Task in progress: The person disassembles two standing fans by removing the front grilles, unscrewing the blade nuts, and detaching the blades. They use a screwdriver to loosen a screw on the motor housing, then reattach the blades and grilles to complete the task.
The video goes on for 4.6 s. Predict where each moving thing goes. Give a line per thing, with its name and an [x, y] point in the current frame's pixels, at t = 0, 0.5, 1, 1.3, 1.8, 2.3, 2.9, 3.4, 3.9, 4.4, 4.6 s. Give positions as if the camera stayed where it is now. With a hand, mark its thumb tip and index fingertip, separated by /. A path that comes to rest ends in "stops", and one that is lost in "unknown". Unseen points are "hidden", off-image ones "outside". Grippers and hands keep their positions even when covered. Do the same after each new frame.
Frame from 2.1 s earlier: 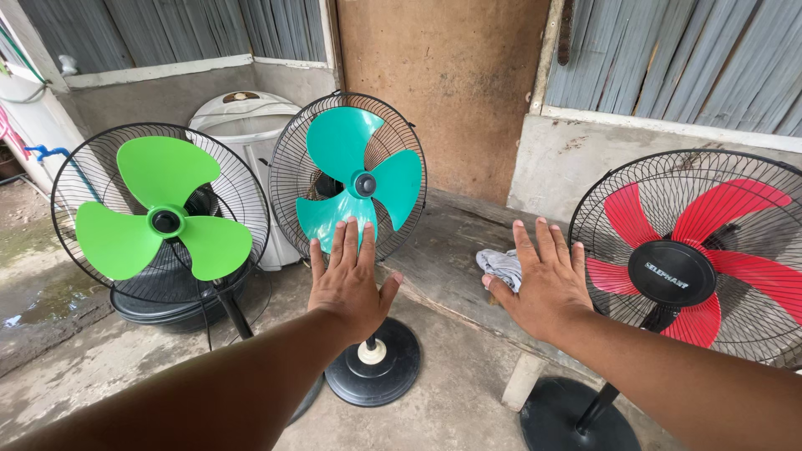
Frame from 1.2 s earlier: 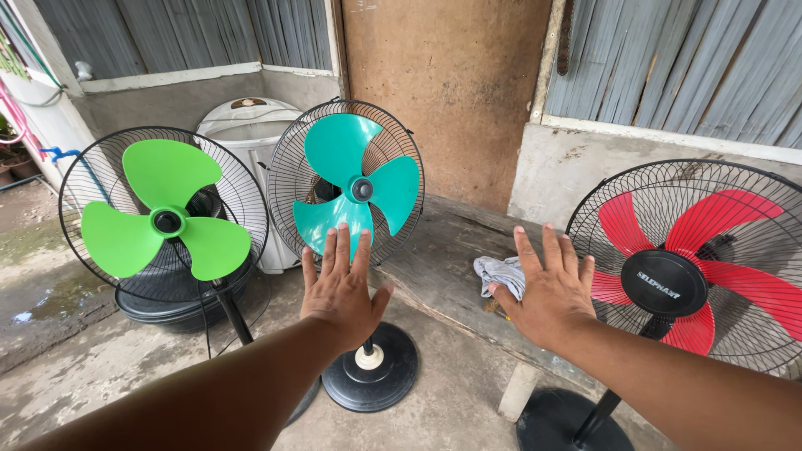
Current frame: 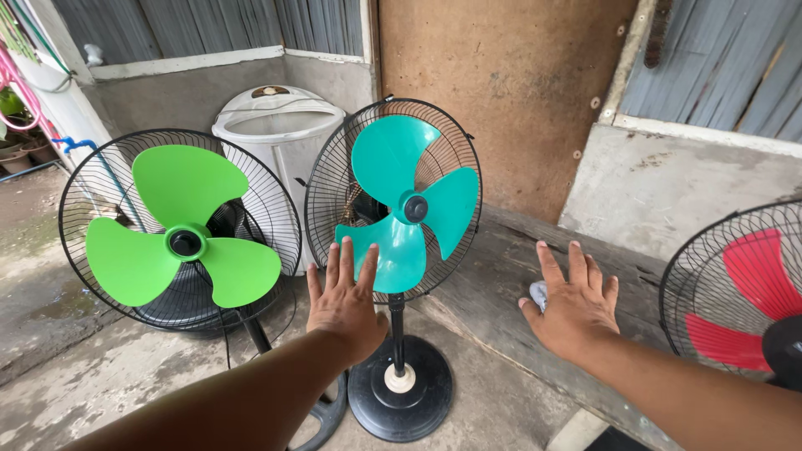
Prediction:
left hand: [374, 319]/[371, 245] [410, 268]/[397, 207] [403, 215]/[389, 184] [391, 201]/[366, 202] [387, 198]/[390, 208] [384, 201]/[387, 209] [384, 203]/[388, 215] stops
right hand: [522, 302]/[544, 243] [484, 255]/[499, 200] [425, 210]/[436, 193] [413, 194]/[422, 210] [406, 216]/[422, 204] [405, 205]/[417, 204] [415, 196]/[416, 214] [407, 200]/[420, 204] [408, 200]/[420, 204] [408, 194]/[419, 208] [407, 205]/[421, 205]

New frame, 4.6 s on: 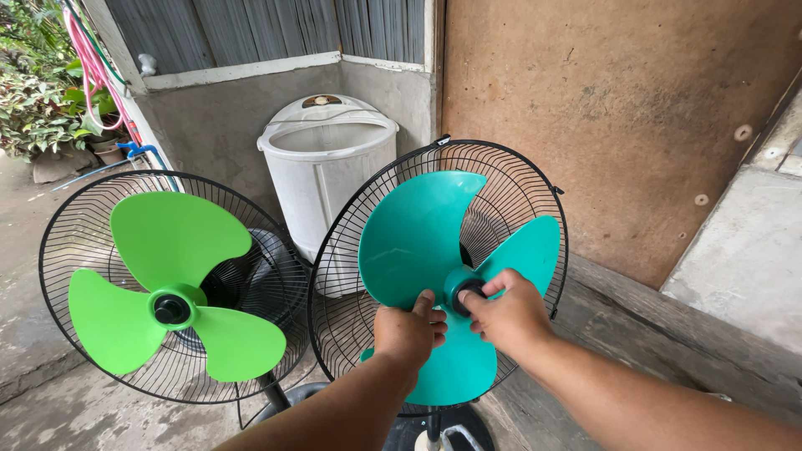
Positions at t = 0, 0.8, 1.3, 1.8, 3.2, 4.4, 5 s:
round black blade nut: [469, 297] [548, 294] [504, 326] [490, 322] [483, 327] hidden hidden
left hand: [429, 293]/[436, 306] [426, 316]/[419, 305] [437, 321]/[430, 311] [459, 326]/[443, 301] [366, 306]/[367, 293] [326, 271]/[318, 261] [321, 289]/[279, 238]
right hand: [464, 297]/[483, 298] [563, 295]/[537, 285] [481, 307]/[486, 313] [479, 295]/[480, 307] [455, 296]/[471, 315] [445, 306]/[483, 323] [448, 308]/[477, 334]

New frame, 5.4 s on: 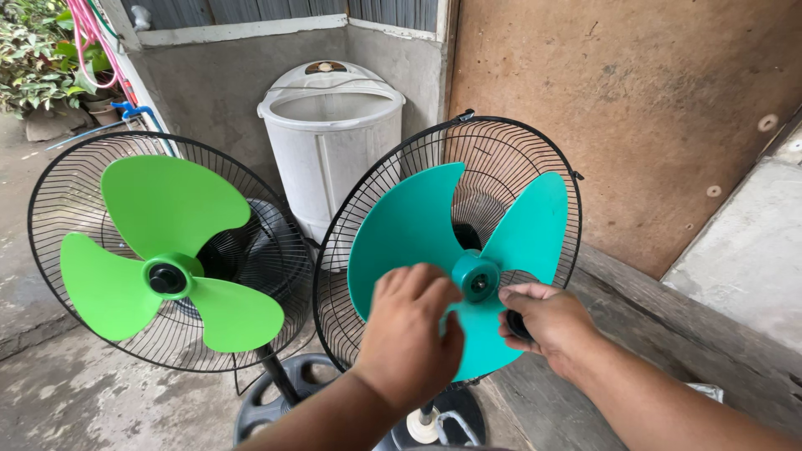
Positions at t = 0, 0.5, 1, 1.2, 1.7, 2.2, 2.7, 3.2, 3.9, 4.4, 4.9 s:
left hand: [454, 319]/[457, 297] [480, 280]/[476, 247] [482, 283]/[447, 273] [478, 292]/[462, 269] [477, 277]/[463, 267] [481, 285]/[470, 259] [465, 298]/[466, 267] [399, 278]/[393, 279] [421, 272]/[415, 273] [429, 257]/[428, 261] [453, 296]/[455, 271]
right hand: [503, 294]/[499, 298] [506, 292]/[502, 290] [490, 288]/[517, 255] [500, 278]/[510, 243] [493, 279]/[490, 247] [490, 282]/[497, 256] [494, 285]/[505, 264] [481, 290]/[485, 261] [455, 311]/[490, 275] [465, 309]/[485, 289] [479, 293]/[487, 275]

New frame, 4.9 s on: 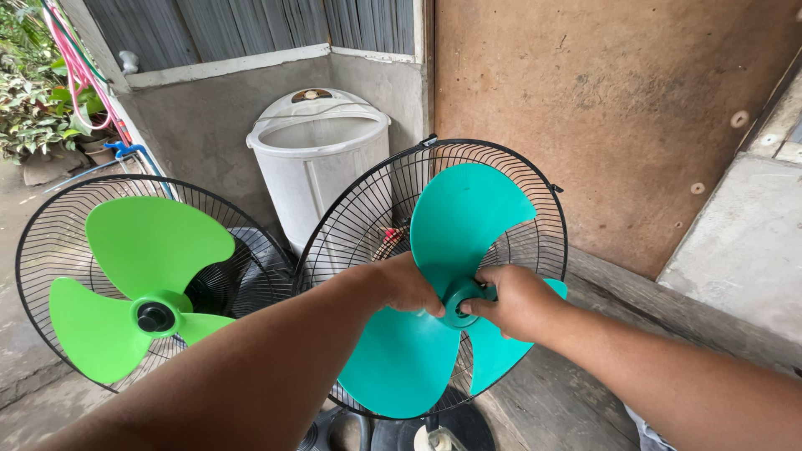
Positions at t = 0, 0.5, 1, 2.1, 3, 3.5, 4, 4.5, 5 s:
teal three-blade fan propeller: [461, 299] [455, 293] [478, 285] [473, 296] [476, 302] [474, 304] [491, 303] [482, 304] [466, 294]
left hand: [440, 318]/[442, 292] [411, 280]/[414, 280] [439, 301]/[444, 311] [477, 216]/[485, 232] [475, 227]/[481, 243] [473, 241]/[480, 257] [481, 276]/[488, 294] [435, 323]/[436, 353] [375, 330]/[378, 329]
right hand: [465, 314]/[474, 294] [472, 312]/[486, 329] [449, 295]/[521, 268] [443, 317]/[472, 262] [459, 331]/[485, 270] [452, 328]/[477, 267] [464, 329]/[499, 273] [458, 328]/[494, 274] [441, 306]/[465, 297]

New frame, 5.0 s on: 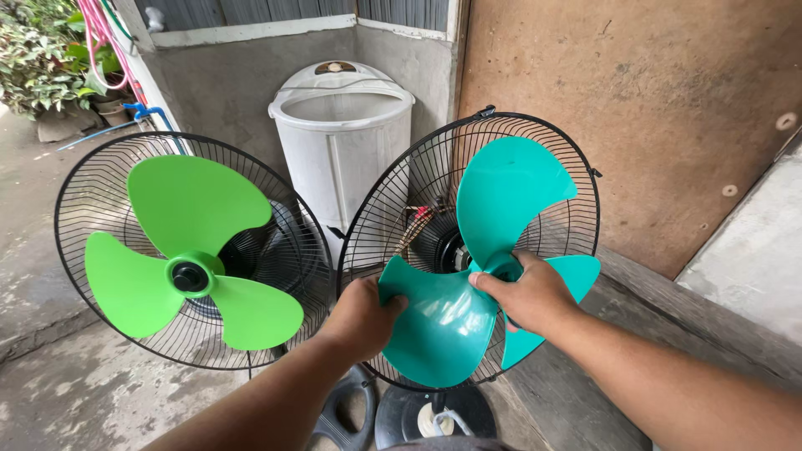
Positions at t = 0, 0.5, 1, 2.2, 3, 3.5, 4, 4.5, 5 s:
teal three-blade fan propeller: [496, 269] [485, 261] [490, 264] [496, 271] [633, 345] [742, 307] [661, 291] [718, 303] [685, 268]
round black blade nut: hidden [507, 311] hidden [507, 320] [685, 402] outside outside [783, 419] [732, 336]
left hand: [404, 299]/[406, 298] [376, 213]/[373, 171] [398, 170]/[397, 171] [395, 182]/[398, 174] [469, 168]/[437, 129] [632, 313]/[625, 312] [584, 313]/[575, 322] [635, 295]/[630, 303] [658, 290]/[652, 299]
right hand: [471, 279]/[494, 272] [463, 270]/[501, 251] [457, 268]/[506, 256] [468, 270]/[487, 282] [627, 319]/[630, 355] outside/[775, 309] outside [727, 345]/[730, 369] [706, 312]/[705, 316]

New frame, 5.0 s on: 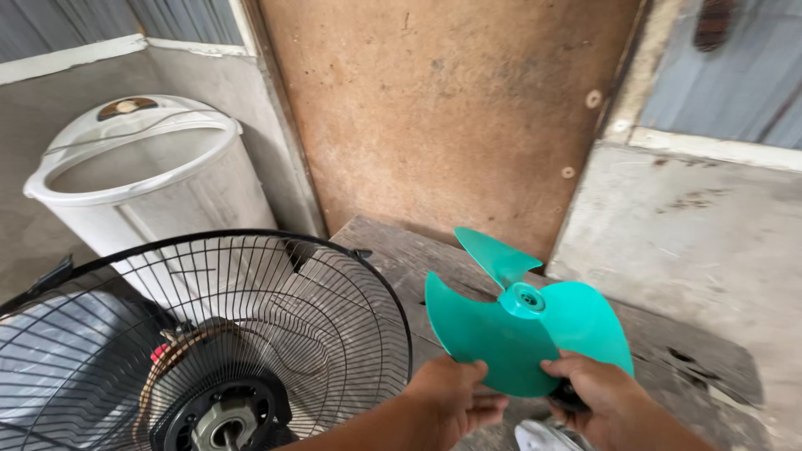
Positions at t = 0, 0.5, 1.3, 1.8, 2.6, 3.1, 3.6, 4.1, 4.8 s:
teal three-blade fan propeller: [524, 302] [513, 296] [507, 322] stops
round black blade nut: [569, 396] [551, 349] [505, 349] [476, 350] [407, 407] hidden hidden hidden hidden
black standing fan with wire rear grille: [215, 407] [215, 407] [215, 407] [215, 407] [215, 407] [215, 407] [215, 407] [191, 429] [187, 435]
gray grille lock nut: [224, 427] [224, 427] [224, 427] [224, 427] [224, 427] [212, 437] [201, 432] [202, 433] [208, 441]
left hand: [483, 363]/[486, 366] [455, 409]/[452, 425] outside outside outside outside outside outside outside
right hand: [546, 360]/[547, 362] [529, 331]/[529, 332] [521, 340]/[501, 322] [505, 372]/[482, 362] [238, 425]/[264, 422] [166, 450]/outside outside outside [189, 410]/outside

